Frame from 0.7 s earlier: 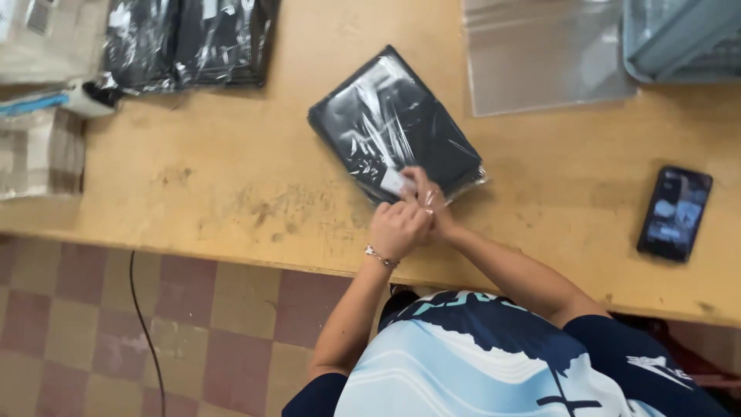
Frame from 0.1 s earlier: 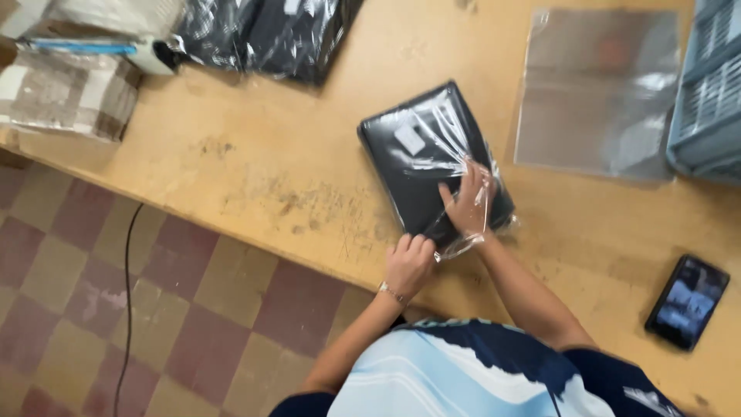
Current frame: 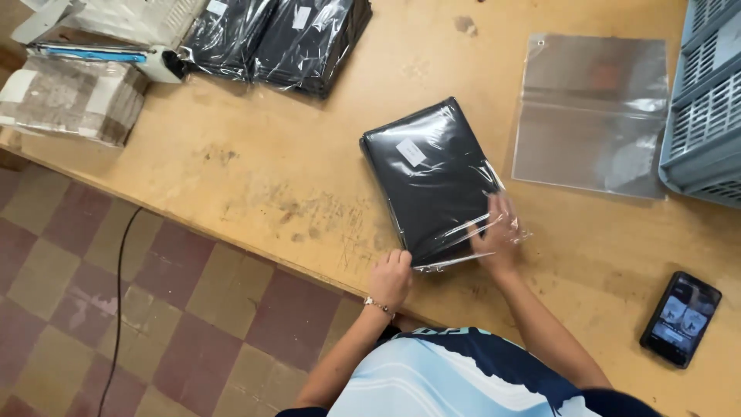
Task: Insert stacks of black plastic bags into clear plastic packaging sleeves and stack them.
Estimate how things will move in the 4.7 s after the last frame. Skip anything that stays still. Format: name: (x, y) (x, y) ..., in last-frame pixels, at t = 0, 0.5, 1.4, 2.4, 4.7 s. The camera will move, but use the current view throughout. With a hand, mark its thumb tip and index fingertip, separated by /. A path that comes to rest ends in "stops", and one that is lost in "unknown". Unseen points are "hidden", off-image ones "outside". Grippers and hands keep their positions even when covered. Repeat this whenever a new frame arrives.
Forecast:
stack of black plastic bags in a clear sleeve: (432, 185) (433, 192) (413, 222) (200, 119) hidden
left hand: (411, 266)/(409, 266) (398, 290)/(389, 292) (391, 254)/(381, 255) (157, 140)/(158, 133) (325, 206)/(323, 205)
right hand: (464, 221)/(488, 195) (540, 229)/(544, 219) (442, 205)/(444, 217) (215, 138)/(237, 130) (646, 312)/(716, 331)

